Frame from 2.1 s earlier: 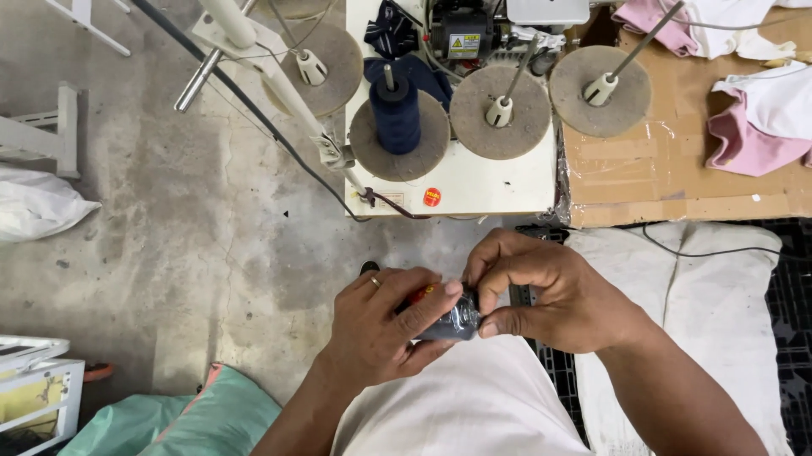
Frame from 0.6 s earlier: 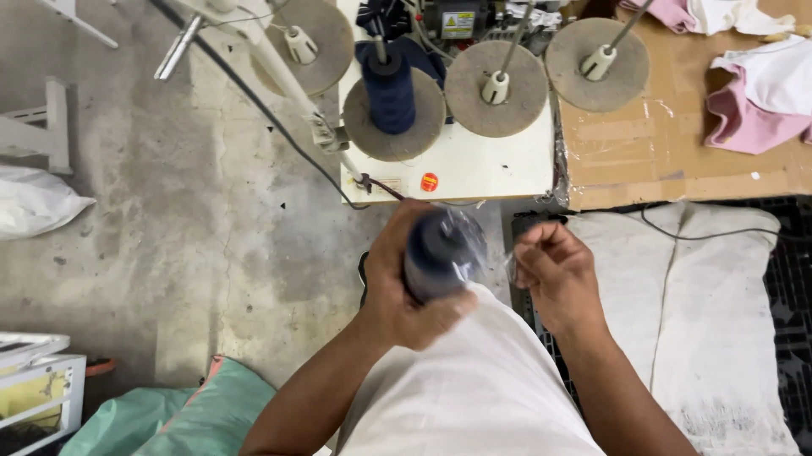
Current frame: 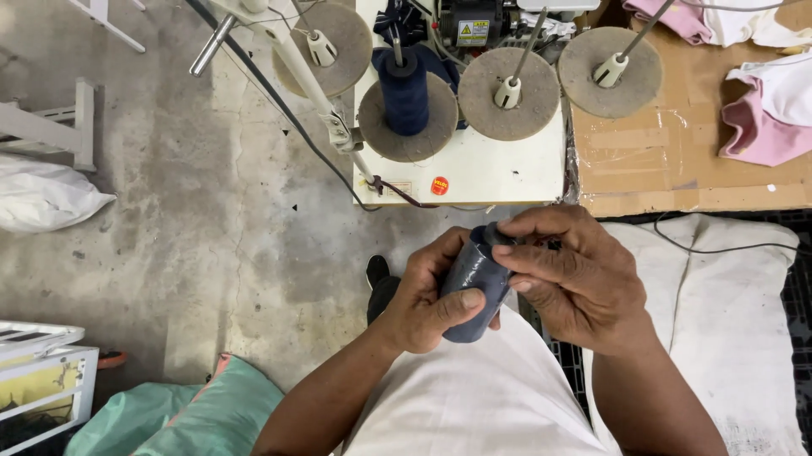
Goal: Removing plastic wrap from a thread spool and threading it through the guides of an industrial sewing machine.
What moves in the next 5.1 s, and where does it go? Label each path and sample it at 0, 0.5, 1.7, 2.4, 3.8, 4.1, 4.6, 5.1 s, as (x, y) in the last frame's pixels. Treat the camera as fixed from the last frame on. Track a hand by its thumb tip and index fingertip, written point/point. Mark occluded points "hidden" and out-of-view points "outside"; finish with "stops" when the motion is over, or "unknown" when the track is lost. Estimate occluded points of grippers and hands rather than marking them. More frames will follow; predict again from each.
navy thread spool: (476, 285) (472, 289) (442, 311) (467, 326) (469, 329) (480, 334) (481, 303) (461, 236)
clear plastic wrap: (476, 281) (485, 284) (466, 310) (492, 325) (488, 332) (493, 337) (500, 305) (462, 234)
left hand: (482, 300)/(499, 264) (488, 309)/(495, 268) (454, 339)/(472, 292) (474, 351)/(501, 316) (478, 369)/(497, 320) (484, 374)/(509, 338) (490, 339)/(504, 302) (467, 245)/(467, 214)
right hand: (514, 268)/(506, 243) (534, 288)/(530, 276) (548, 319)/(530, 314) (563, 341)/(547, 339) (561, 353)/(545, 351) (549, 362)/(542, 365) (567, 326)/(555, 322) (515, 327)/(503, 321)

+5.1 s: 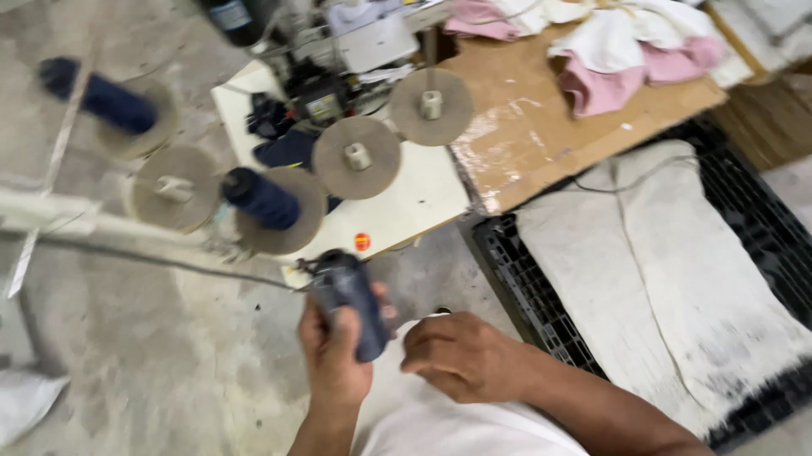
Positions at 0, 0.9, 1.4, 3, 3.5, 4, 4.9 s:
navy thread spool: (349, 304) (400, 288) (420, 285) (343, 363) (316, 430) (277, 446) (330, 273)
left hand: (350, 313)/(352, 279) (346, 282)/(380, 297) (380, 294)/(374, 310) outside outside unknown
right hand: (415, 370)/(407, 368) (397, 301)/(400, 231) (439, 266)/(403, 214) (317, 339)/(310, 340) (294, 396)/(302, 391) (264, 406)/(274, 396) (378, 263)/(378, 264)

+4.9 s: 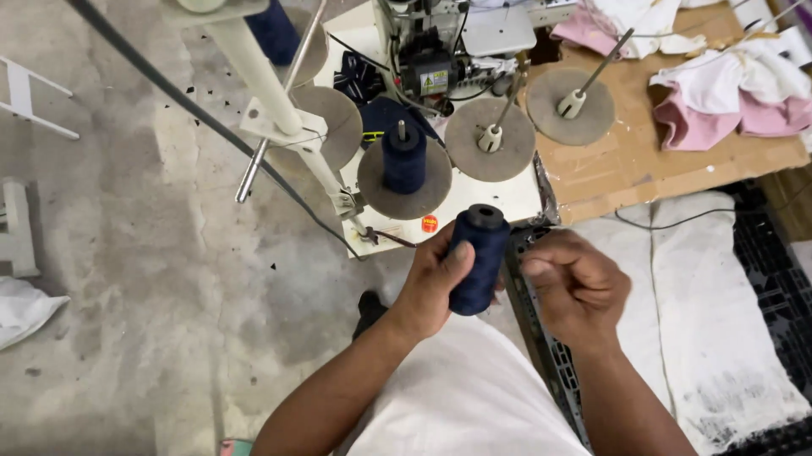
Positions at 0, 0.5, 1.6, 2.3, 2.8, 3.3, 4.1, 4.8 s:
navy thread spool: (477, 260) (474, 227) (511, 247) (510, 241) (528, 70) (512, 85) (512, 82) (548, 69)
left hand: (475, 242)/(494, 247) (444, 190)/(506, 196) (515, 253)/(491, 192) (508, 272)/(516, 212) (540, 87)/(514, 9) (527, 109)/(502, 59) (501, 42)/(479, 32) (528, 107)/(527, 21)
right hand: (529, 260)/(525, 260) (534, 269)/(535, 260) (547, 280)/(544, 276) (777, 211)/(781, 231) (567, 229)/(568, 237) (538, 244)/(541, 249) (606, 196)/(616, 199) (561, 239)/(571, 240)

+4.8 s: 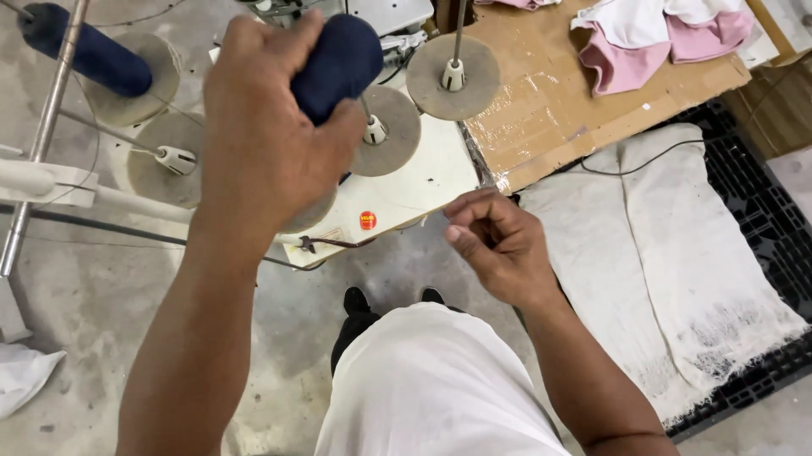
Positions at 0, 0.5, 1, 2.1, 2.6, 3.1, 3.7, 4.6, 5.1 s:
navy thread spool: (336, 66) (336, 30) (367, 82) (365, 106) (364, 92) (368, 112) stops
thin dark thread strand: hidden hidden hidden hidden hidden hidden hidden (440, 135) (494, 151)
left hand: (348, 106)/(318, 14) (357, 46)/(304, 37) (391, 96)/(355, 67) (387, 102)/(339, 58) (402, 100)/(354, 62) (404, 150)/(332, 98) (393, 271)/(414, 241) (425, 212)/(428, 178) (380, 286)/(378, 254)
right hand: (449, 230)/(458, 230) (416, 252)/(409, 240) (399, 264)/(388, 264) (360, 233)/(342, 227) (407, 238)/(393, 238) (451, 260)/(437, 259) (440, 218)/(436, 240) (489, 170)/(455, 152) (513, 215)/(486, 212)

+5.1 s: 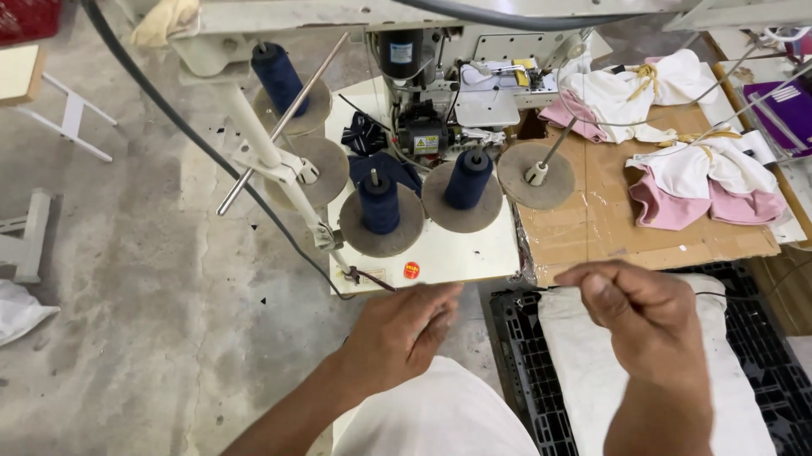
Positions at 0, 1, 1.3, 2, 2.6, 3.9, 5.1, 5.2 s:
thin dark thread strand: (586, 234) (554, 278) (583, 266) (556, 238) (558, 236) (533, 246) (535, 231) (541, 236)
left hand: (454, 317)/(461, 289) (568, 262)/(587, 237) (534, 257)/(561, 256) (565, 217)/(557, 212) (554, 239)/(556, 224) (544, 223)/(555, 223) (548, 211)/(542, 198) (538, 200)/(531, 191)
right hand: (590, 288)/(567, 280) (546, 302)/(527, 291) (630, 279)/(616, 269) (550, 287)/(541, 267) (641, 265)/(633, 260) (522, 253)/(515, 263) (519, 258)/(506, 259) (523, 274)/(513, 257)

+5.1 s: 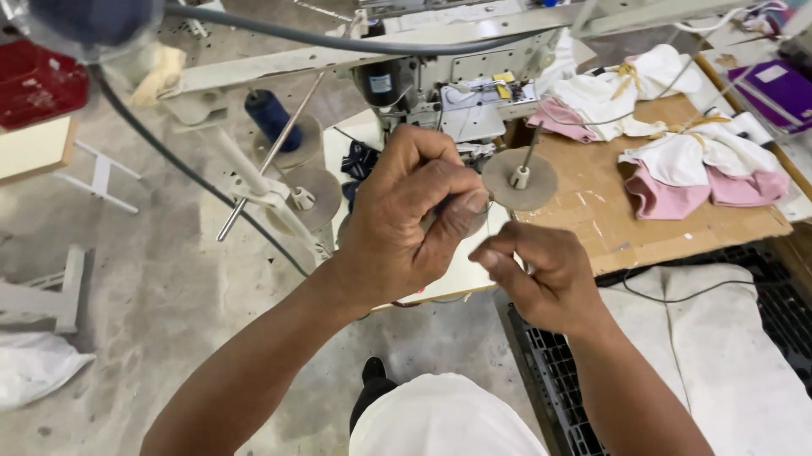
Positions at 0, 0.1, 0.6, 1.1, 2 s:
thin dark thread strand: (488, 222) (483, 223) (497, 207) (500, 210) (509, 223)
left hand: (482, 199)/(480, 190) (473, 191)/(471, 185) (488, 197)/(486, 206) (493, 206)/(486, 207) (491, 208)/(472, 214)
right hand: (485, 251)/(477, 254) (489, 264)/(481, 250) (490, 213)/(507, 206) (491, 209)/(503, 208) (564, 247)/(600, 239)

